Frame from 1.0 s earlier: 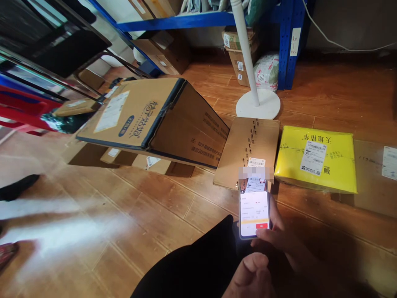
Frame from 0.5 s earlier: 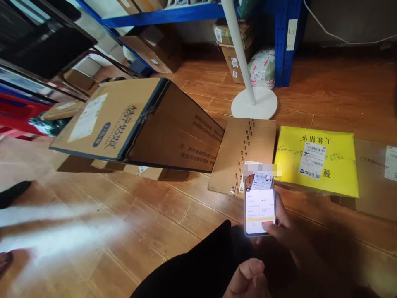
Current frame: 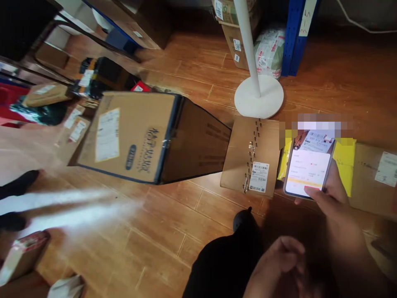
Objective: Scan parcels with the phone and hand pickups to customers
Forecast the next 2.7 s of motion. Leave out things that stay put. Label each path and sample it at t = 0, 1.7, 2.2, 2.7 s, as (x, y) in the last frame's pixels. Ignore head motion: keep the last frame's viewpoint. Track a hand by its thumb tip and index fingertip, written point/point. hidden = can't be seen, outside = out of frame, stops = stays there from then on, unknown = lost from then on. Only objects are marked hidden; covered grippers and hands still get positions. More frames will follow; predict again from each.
smartphone with lit screen: (309, 164) outside outside outside
right hand: (302, 186)/(312, 154) outside/(28, 163) unknown

